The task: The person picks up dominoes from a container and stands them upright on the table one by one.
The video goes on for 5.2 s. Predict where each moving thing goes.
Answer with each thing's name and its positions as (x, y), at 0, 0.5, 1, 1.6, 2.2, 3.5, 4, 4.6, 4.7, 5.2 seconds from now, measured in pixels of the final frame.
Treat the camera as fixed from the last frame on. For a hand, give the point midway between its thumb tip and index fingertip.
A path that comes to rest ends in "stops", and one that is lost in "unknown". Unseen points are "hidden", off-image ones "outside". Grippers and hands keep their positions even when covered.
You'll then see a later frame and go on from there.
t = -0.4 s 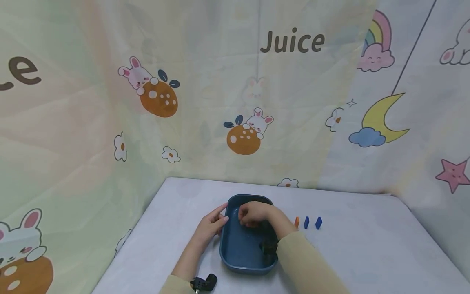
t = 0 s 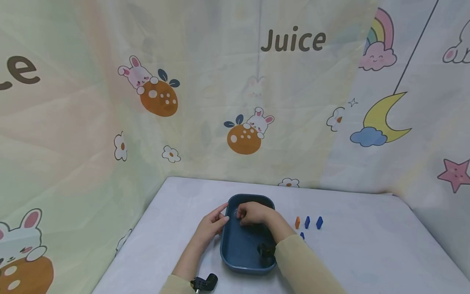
pink domino: (239, 215) (240, 215) (240, 214) (249, 210) (259, 205) (313, 235) (313, 238) stops
right hand: (241, 222) (242, 222) (243, 220) (246, 213) (259, 207) (315, 233) (314, 236) (316, 235) (315, 234) (303, 221)

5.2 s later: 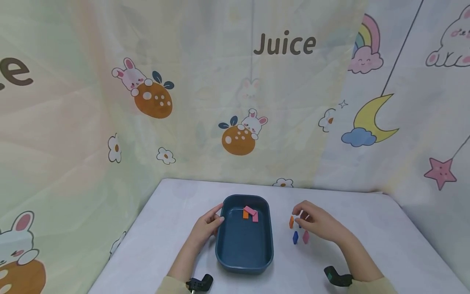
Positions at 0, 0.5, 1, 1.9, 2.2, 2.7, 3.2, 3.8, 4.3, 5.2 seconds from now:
pink domino: (250, 210) (250, 210) hidden hidden hidden hidden hidden (242, 206) (260, 206) (311, 224)
right hand: (296, 220) (262, 207) (245, 210) (238, 214) (239, 218) (238, 219) (236, 219) (240, 210) (259, 208) (311, 222)

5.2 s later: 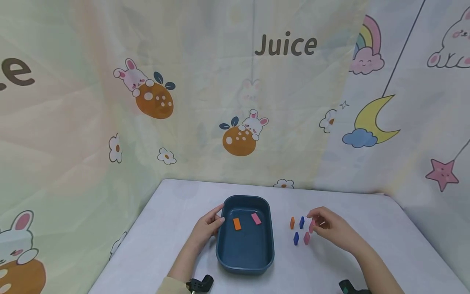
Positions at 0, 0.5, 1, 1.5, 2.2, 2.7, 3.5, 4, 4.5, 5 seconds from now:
pink domino: (312, 225) (318, 235) (317, 239) stops
right hand: (312, 223) (319, 233) (317, 238) (318, 237) (301, 221) (269, 210) (234, 218) (235, 222) (237, 223) (236, 226)

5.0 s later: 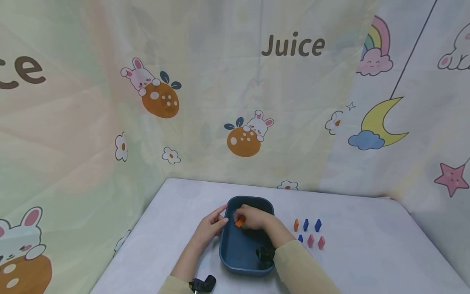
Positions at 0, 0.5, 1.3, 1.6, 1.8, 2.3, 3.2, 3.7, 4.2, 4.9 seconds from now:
orange domino: (239, 222) (237, 219) (252, 203) (268, 205) (281, 204) (315, 208) (328, 225) stops
right hand: (240, 227) (238, 222) (253, 208) (270, 206) (284, 206) (319, 209) (332, 225) (331, 226) (332, 227) (332, 221)

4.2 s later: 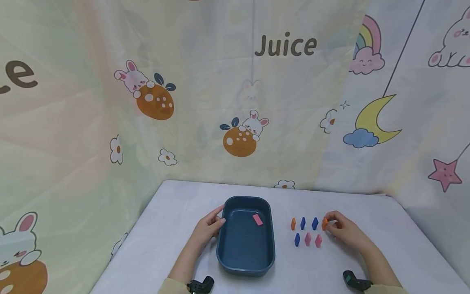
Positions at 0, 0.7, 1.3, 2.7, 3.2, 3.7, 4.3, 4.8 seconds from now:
pink domino: (258, 220) (258, 220) (258, 220) hidden (246, 224) (243, 224) (239, 223) (237, 222)
right hand: (328, 225) (328, 219) (307, 201) (242, 221) (237, 217) (240, 217) (239, 226) (237, 225)

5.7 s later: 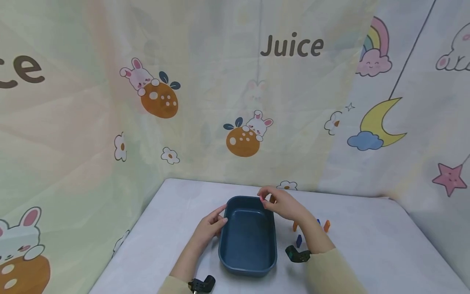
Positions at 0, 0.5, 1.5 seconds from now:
pink domino: (261, 199) (309, 211) (334, 239)
right hand: (262, 201) (310, 211) (336, 238)

